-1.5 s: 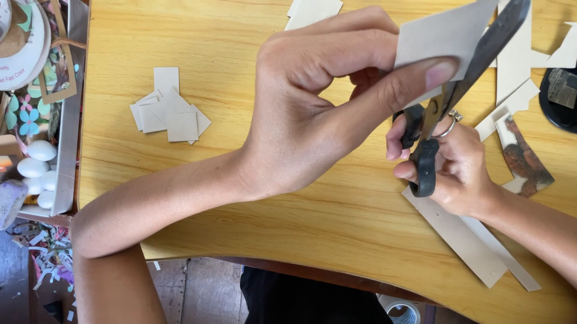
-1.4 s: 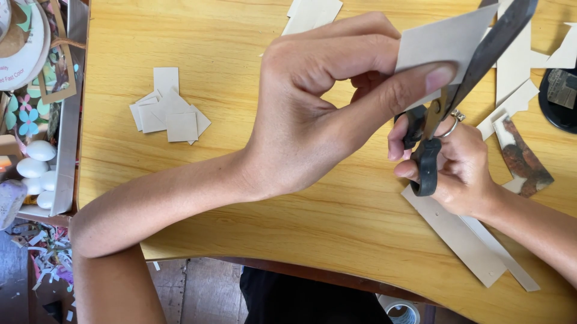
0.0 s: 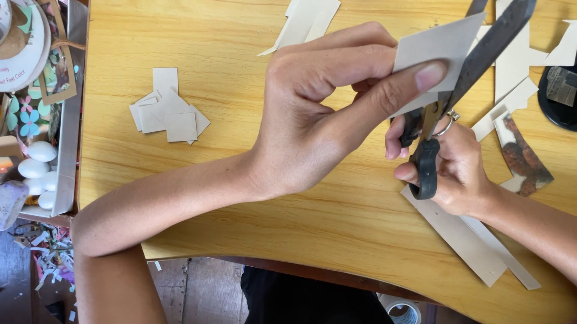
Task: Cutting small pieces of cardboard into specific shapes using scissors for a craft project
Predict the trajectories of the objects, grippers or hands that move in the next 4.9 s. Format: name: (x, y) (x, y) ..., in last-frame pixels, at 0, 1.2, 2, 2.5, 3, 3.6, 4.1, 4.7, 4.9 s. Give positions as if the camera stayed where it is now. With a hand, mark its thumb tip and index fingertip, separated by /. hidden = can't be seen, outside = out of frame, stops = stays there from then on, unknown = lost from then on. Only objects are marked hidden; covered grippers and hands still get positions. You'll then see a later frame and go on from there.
black-handled scissors: (442, 106) (439, 105) (516, 65) (521, 65) (527, 59) (525, 57) (520, 57) (516, 64) (515, 65)
small cardboard square: (435, 56) (436, 55) (430, 69) (422, 60) (403, 18) (415, 69) (178, 115) stops
small cardboard rectangle: hidden hidden hidden hidden (440, 56) (428, 38) (184, 95) stops
cardboard scrap with tape strip: (307, 22) (307, 22) (307, 22) (307, 22) (307, 22) (307, 22) (307, 22) (306, 79) (331, 60)
left hand: (435, 75)/(400, 138) (434, 75)/(401, 132) (418, 59)/(378, 97) (414, 62)/(393, 91) (396, 31)/(382, 58) (409, 56)/(385, 93) (173, 94)/(156, 110) (306, 50)/(318, 36) (322, 25)/(308, 35)
right hand: (396, 170)/(396, 142) (392, 160)/(399, 149) (466, 98)/(448, 96) (437, 89)/(462, 72) (450, 72)/(472, 69) (475, 66)/(455, 76) (464, 64)/(459, 72) (460, 73)/(455, 78) (456, 81)/(445, 82)

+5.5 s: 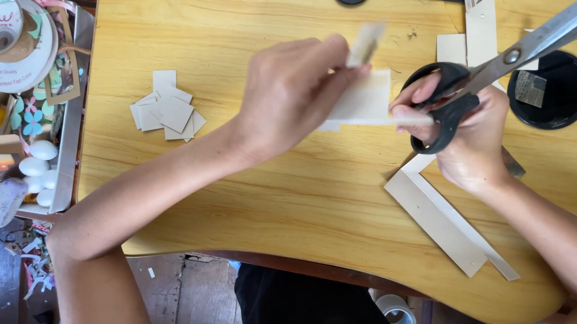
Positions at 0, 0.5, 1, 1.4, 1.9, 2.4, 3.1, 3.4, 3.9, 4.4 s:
black-handled scissors: (476, 83) (457, 90) (467, 85) (472, 83) (510, 80) (496, 89) (477, 98) (482, 93) (484, 80) (495, 70)
cardboard scrap with tape strip: (361, 97) (381, 97) (383, 95) (382, 89) (387, 76) (429, 84) (410, 95) (411, 90) (407, 89) (405, 81)
left hand: (360, 59)/(324, 82) (387, 91)/(363, 94) (359, 73)/(358, 80) (364, 60)/(351, 68) (375, 61)/(369, 69) (399, 97)/(397, 84) (374, 91)/(373, 109) (384, 95)/(377, 114) (392, 94)/(404, 59) (383, 90)/(393, 80)
right hand: (398, 114)/(415, 102) (386, 121)/(395, 111) (391, 106)/(415, 109) (396, 101)/(420, 108) (428, 100)/(463, 57) (412, 95)/(430, 79) (394, 112)/(401, 131) (396, 109)/(400, 115) (406, 98)/(427, 101) (422, 78)/(439, 75)

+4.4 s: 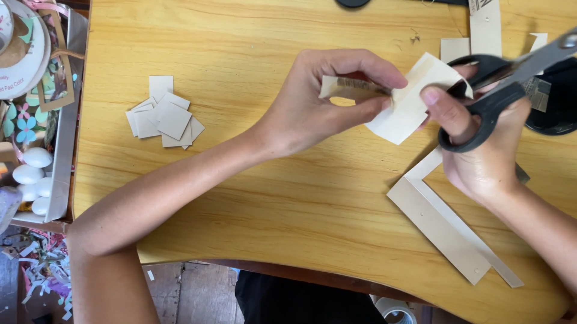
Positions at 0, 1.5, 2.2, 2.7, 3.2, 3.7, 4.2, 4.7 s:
black-handled scissors: (505, 83) (514, 66) (512, 63) (507, 65) (556, 80) (555, 73) (556, 89) (536, 89)
small cardboard rectangle: (177, 101) (177, 101) (175, 106) (182, 115) (430, 102) (449, 83) (458, 73) (435, 76)
cardboard scrap with tape strip: (415, 97) (391, 66) (418, 46) (411, 51) (416, 42) (426, 44) (463, 35) (447, 36)
left hand: (390, 104)/(401, 94) (356, 122)/(380, 101) (178, 129)/(168, 110) (196, 125)/(181, 103) (424, 112)/(426, 95) (440, 87)/(410, 82) (431, 92)/(439, 75) (415, 85)/(419, 69)
right hand: (429, 89)/(446, 86) (443, 75)/(456, 68) (446, 68)/(464, 64) (441, 74)/(454, 69) (465, 79)/(475, 79) (467, 74)/(487, 73) (483, 74)/(502, 75) (464, 81)/(472, 85)

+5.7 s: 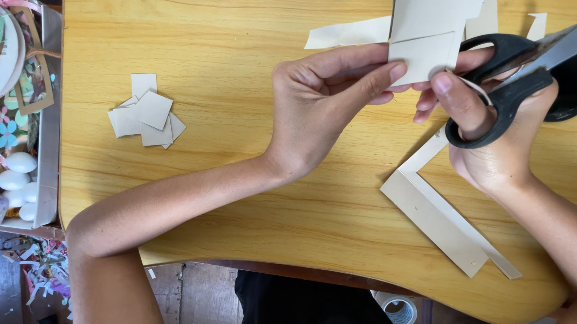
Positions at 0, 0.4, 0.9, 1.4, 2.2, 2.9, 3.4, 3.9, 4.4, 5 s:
black-handled scissors: (518, 72) (514, 71) (508, 73) (506, 68) (500, 69) (506, 67) (500, 69) (496, 67) stops
small cardboard rectangle: (422, 59) (421, 61) (416, 67) (418, 63) (418, 66) (403, 58) (410, 66) stops
cardboard scrap with tape strip: (431, 18) (431, 20) (429, 24) (430, 21) (427, 22) (412, 18) (424, 24) stops
left hand: (398, 73)/(400, 54) (397, 78)/(399, 55) (393, 71)/(399, 63) (394, 72)/(402, 62) (397, 78)/(397, 72) (390, 68)/(388, 78) (394, 72)/(397, 68) stops
right hand: (442, 74)/(451, 71) (436, 72)/(450, 71) (426, 77)/(448, 75) (431, 74)/(446, 70) (429, 72)/(445, 75) (431, 69)/(434, 71) (422, 77)/(438, 70) stops

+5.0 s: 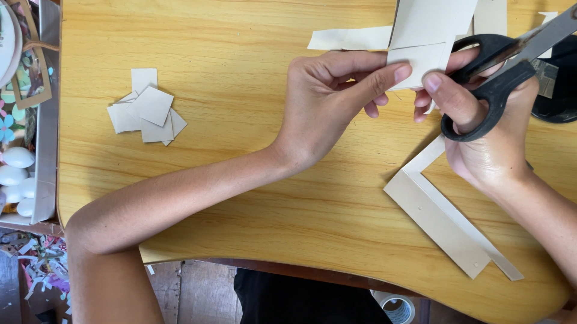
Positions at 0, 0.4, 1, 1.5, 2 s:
black-handled scissors: (507, 65) (506, 65) (529, 57) (405, 95) (399, 91)
left hand: (401, 73)/(405, 69) (404, 73)/(407, 70) (400, 60)/(402, 63) outside/(304, 3) outside/(307, 19)
right hand: (429, 77)/(449, 68) (429, 75)/(447, 69) (475, 53)/(457, 45) (375, 169)/(353, 124) (377, 162)/(377, 142)

